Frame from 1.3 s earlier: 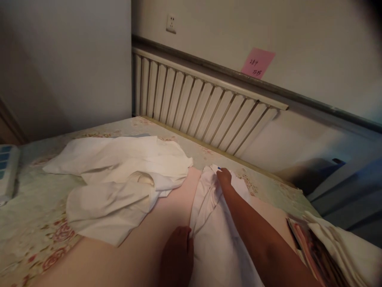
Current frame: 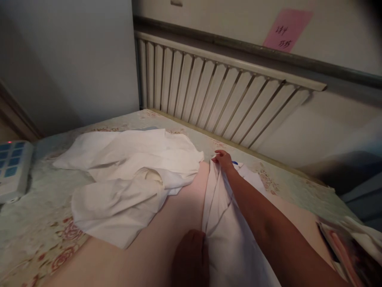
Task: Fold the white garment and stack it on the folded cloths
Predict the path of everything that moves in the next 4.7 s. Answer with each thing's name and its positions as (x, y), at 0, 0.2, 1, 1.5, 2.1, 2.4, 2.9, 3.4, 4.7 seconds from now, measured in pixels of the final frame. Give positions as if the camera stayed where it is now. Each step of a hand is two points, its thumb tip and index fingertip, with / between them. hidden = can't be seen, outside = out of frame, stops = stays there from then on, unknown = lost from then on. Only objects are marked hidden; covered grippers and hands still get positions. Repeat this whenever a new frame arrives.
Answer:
white shirt with blue collar label: (233, 235) (231, 235) (245, 261) (247, 275) (250, 285) outside outside outside outside
left hand: (201, 243)/(205, 241) (201, 243)/(206, 241) (203, 238)/(205, 234) stops
right hand: (215, 157)/(215, 152) (215, 157)/(213, 152) (299, 246)/(290, 231) (301, 267)/(291, 246) (307, 272)/(295, 256) outside outside outside outside

